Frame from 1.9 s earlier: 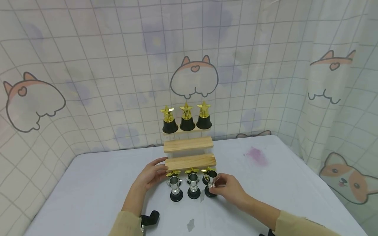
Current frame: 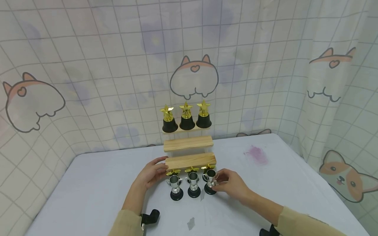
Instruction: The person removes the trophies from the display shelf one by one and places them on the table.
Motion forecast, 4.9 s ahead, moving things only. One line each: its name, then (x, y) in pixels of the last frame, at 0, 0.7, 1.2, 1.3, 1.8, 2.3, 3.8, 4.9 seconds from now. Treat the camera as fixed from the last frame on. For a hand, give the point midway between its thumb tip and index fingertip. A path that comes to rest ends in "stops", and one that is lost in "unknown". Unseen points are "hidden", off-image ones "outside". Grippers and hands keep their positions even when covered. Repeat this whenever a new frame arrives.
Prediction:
right hand: (212, 180) (223, 167) (223, 154) (222, 152) (218, 140) (213, 131) (203, 115) (206, 117)

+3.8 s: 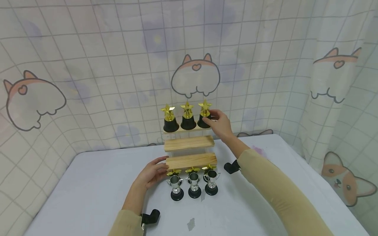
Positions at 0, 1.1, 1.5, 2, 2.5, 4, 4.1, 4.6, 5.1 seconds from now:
gold star trophy with black base: (205, 116) (208, 118) (210, 122) (211, 126) (211, 134) (207, 154) (205, 156) (199, 167) (193, 181)
right hand: (205, 115) (207, 117) (210, 121) (212, 124) (211, 131) (206, 151) (205, 152) (199, 163) (194, 176)

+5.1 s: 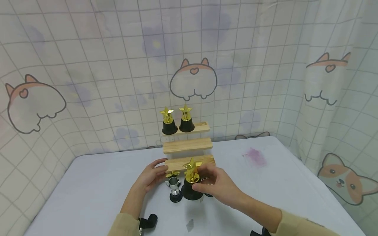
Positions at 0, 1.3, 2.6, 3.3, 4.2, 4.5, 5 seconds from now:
gold star trophy with black base: (192, 181) (185, 208) (177, 211) stops
right hand: (193, 176) (184, 201) (177, 205) (176, 202) (187, 201) (190, 199) (194, 185)

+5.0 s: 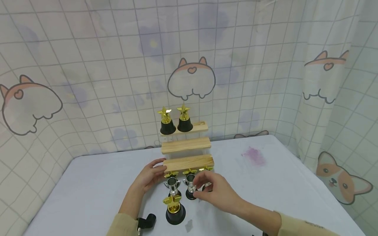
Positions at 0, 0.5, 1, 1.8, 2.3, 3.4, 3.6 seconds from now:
right hand: (192, 186) (194, 168) (196, 150) (196, 127) (191, 120) (185, 117) (184, 117)

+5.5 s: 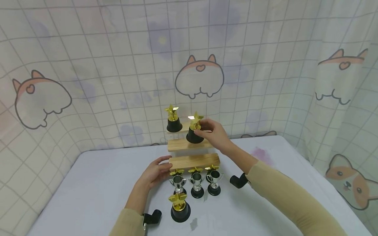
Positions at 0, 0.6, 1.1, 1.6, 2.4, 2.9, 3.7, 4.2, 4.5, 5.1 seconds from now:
gold star trophy with black base: (196, 129) (198, 137) (200, 145) (201, 159) (201, 179) (203, 189) (202, 205) stops
right hand: (195, 127) (198, 135) (200, 143) (201, 157) (202, 173) (203, 183) (201, 197) stops

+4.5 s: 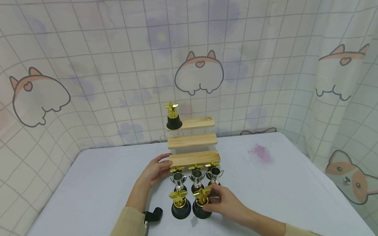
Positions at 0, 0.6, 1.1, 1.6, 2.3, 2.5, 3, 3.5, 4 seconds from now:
right hand: (201, 197) (200, 196) (206, 188) (206, 162) (195, 136) (193, 131) (188, 123) (183, 120) (177, 117)

